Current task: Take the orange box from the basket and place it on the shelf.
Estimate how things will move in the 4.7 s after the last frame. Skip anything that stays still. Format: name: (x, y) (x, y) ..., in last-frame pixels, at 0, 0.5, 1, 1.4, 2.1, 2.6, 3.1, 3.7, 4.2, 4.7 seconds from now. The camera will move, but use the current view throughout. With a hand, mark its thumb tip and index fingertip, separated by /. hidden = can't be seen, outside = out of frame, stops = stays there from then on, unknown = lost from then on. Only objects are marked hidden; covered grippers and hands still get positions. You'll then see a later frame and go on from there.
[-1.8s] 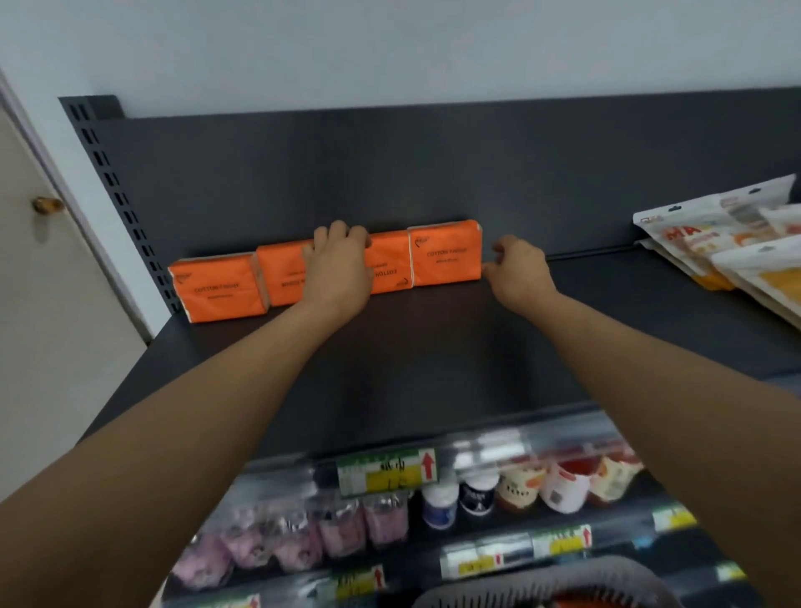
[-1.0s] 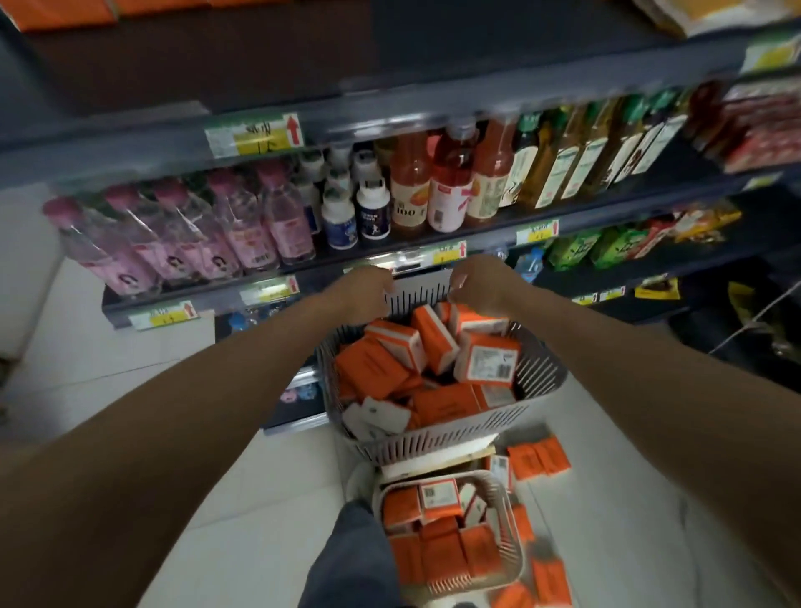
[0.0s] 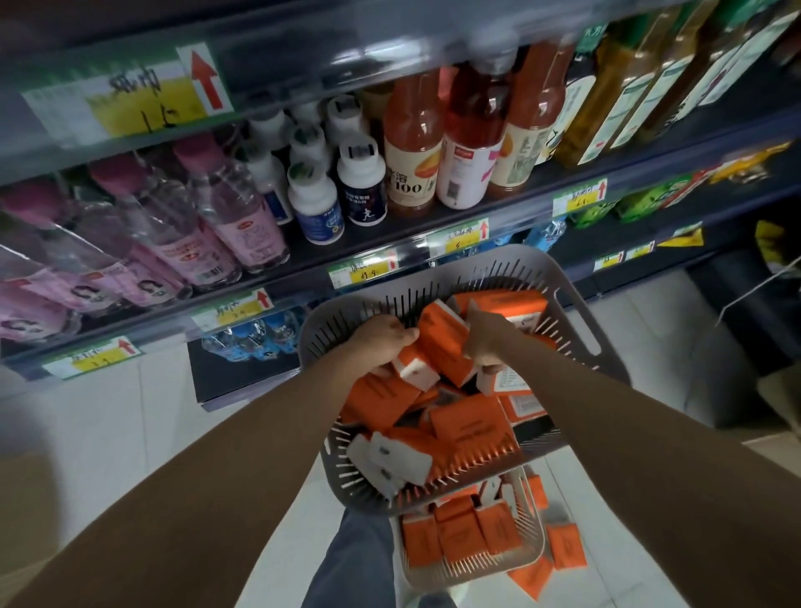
orange tissue pack: (414, 365) (409, 338) outside outside outside outside outside outside stops
orange tissue pack: (446, 338) (511, 307) outside outside outside outside outside outside stops
left hand: (420, 329)/(408, 332) (400, 357)/(387, 282) (330, 54)/outside outside outside outside outside outside (504, 293)/(502, 257) (374, 379)/(357, 381)
right hand: (475, 351)/(475, 297) (556, 283)/(537, 271) outside outside outside outside outside outside (582, 235)/(559, 220) (511, 354)/(515, 345)

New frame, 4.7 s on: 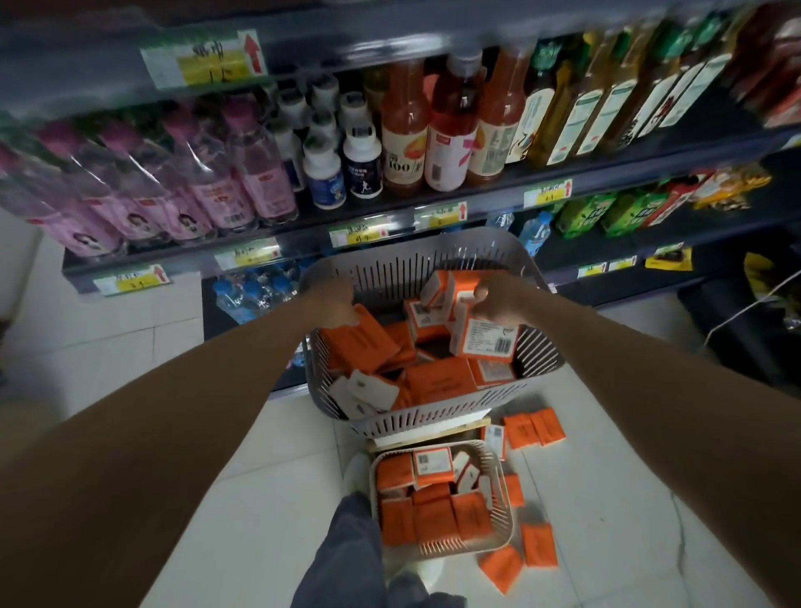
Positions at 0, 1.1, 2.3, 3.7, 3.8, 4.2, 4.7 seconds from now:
orange tissue pack: (360, 341) (385, 342) outside outside outside outside outside
orange tissue pack: (484, 335) (483, 332) outside outside outside outside outside
left hand: (357, 319)/(343, 320) (372, 335)/(370, 308) outside outside outside outside outside
right hand: (473, 306)/(479, 303) (473, 322)/(490, 314) outside outside outside outside outside

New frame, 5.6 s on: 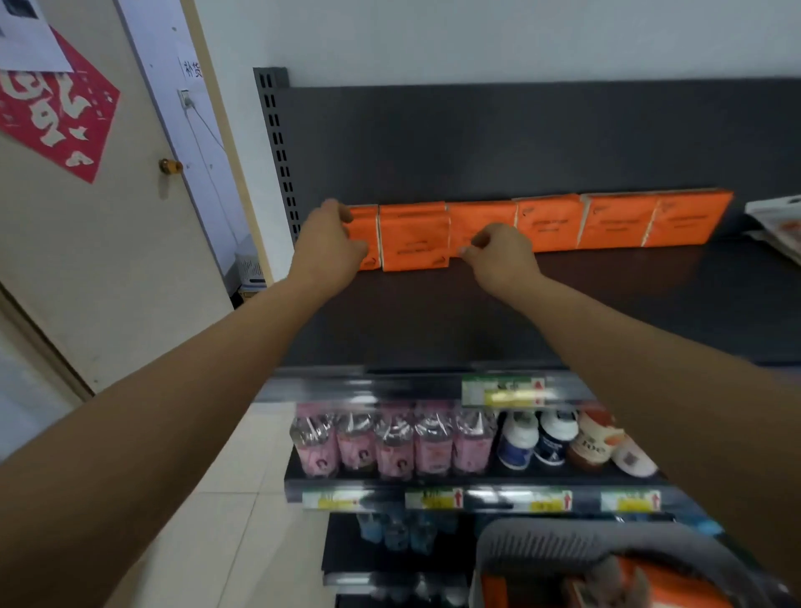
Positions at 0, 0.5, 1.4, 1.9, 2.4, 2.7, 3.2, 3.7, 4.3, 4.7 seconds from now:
orange tissue pack: (494, 592) (494, 592) outside outside (553, 588) (598, 585) (624, 465) (521, 267) (489, 246) (494, 240)
orange tissue pack: outside outside outside outside outside outside outside (706, 271) (576, 241) (566, 233)
left hand: (360, 240)/(350, 214) (611, 562)/(606, 531) outside outside (561, 599)/(546, 581) (619, 596)/(609, 543) (646, 482)/(617, 433) (494, 256)/(501, 224) (462, 227)/(467, 211) (469, 229)/(471, 208)
right hand: (464, 243)/(475, 245) (664, 517)/(676, 525) (638, 598)/(650, 558) (634, 589)/(649, 580) outside outside/(785, 584) outside (749, 255)/(704, 215) (607, 231)/(583, 202) (584, 240)/(605, 218)

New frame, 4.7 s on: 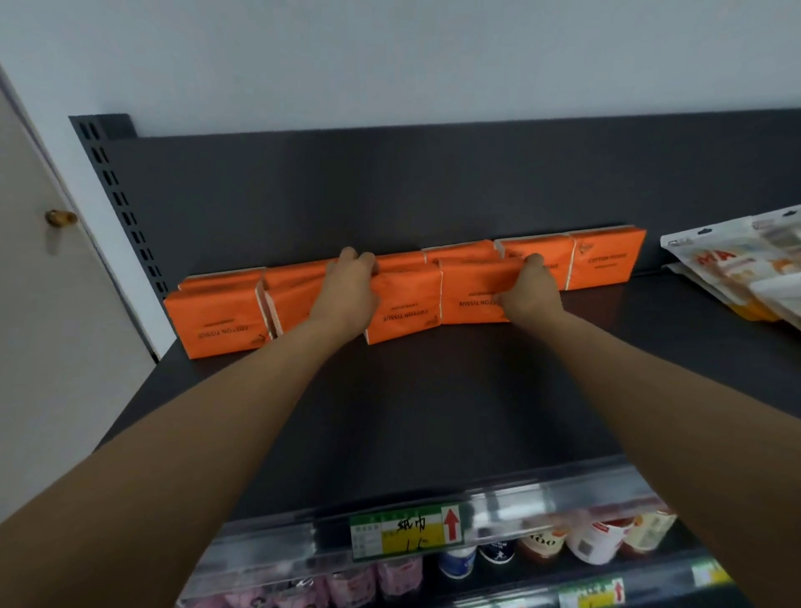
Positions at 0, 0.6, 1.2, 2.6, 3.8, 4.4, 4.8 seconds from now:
left hand: (371, 295)/(373, 269) (360, 308)/(378, 261) (365, 301)/(369, 260) (643, 573)/(641, 533) outside outside outside
right hand: (504, 295)/(524, 267) (493, 284)/(521, 264) (495, 282)/(524, 264) (689, 525)/(678, 501) outside outside outside

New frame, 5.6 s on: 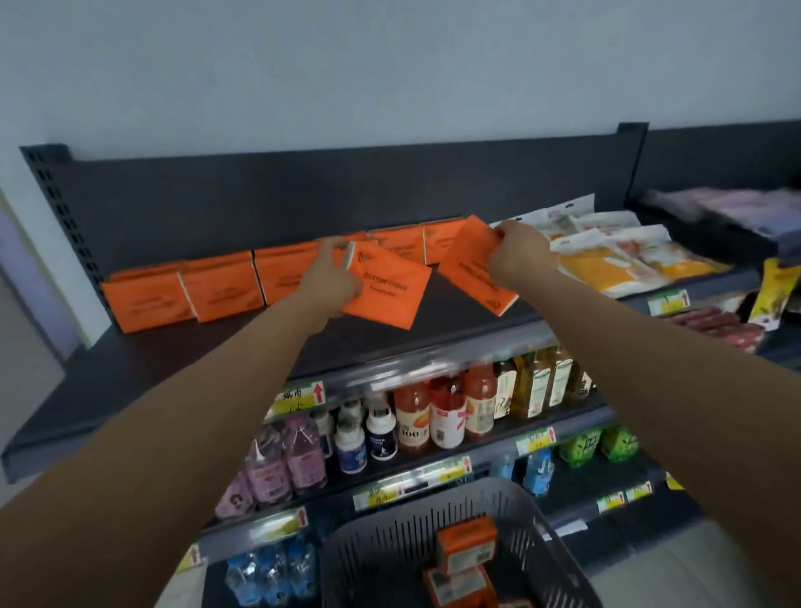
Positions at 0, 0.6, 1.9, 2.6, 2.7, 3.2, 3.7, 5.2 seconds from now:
orange tissue pack: (386, 285) (408, 260) stops
orange tissue pack: (479, 265) (456, 253) (456, 245) stops
orange tissue pack: outside outside outside outside outside outside outside (372, 450)
orange tissue pack: outside outside outside outside outside outside outside (473, 418)
left hand: (356, 286)/(355, 245) (390, 271)/(376, 256) (380, 259)/(377, 265) (438, 302)/(425, 302) (454, 347)/(442, 348) outside outside (345, 436)/(338, 434)
right hand: (497, 254)/(489, 236) (476, 252)/(465, 232) (462, 251)/(477, 243) (467, 291)/(468, 285) (479, 327)/(477, 317) (474, 592)/(466, 582) outside (484, 394)/(491, 347)

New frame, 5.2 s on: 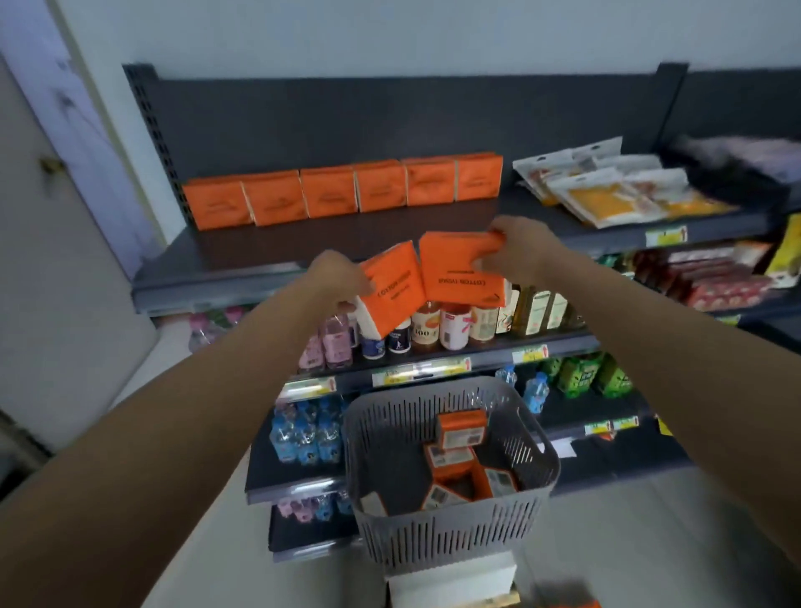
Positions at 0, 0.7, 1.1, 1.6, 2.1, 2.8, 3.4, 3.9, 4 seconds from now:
orange tissue pack: (389, 290) (220, 210) (205, 216) (211, 207) (212, 207) (209, 205) hidden hidden hidden
orange tissue pack: (462, 268) (301, 183) (265, 198) (260, 195) (262, 196) (263, 200) hidden hidden hidden
orange tissue pack: (443, 498) (443, 498) (443, 498) (443, 498) (443, 498) (443, 498) (443, 498) (446, 507) (450, 513)
left hand: (371, 289)/(366, 286) (201, 207)/(190, 192) (179, 211)/(182, 197) (196, 212)/(180, 202) (197, 211)/(183, 201) (349, 256)/(341, 245) (430, 456)/(431, 450) (427, 495)/(431, 485) (424, 514)/(439, 487)
right hand: (474, 262)/(486, 234) (320, 182)/(331, 158) (285, 193)/(290, 173) (284, 204)/(305, 191) (286, 203)/(305, 199) (372, 239)/(380, 247) (488, 438)/(494, 439) (488, 486)/(486, 471) (475, 479)/(472, 460)

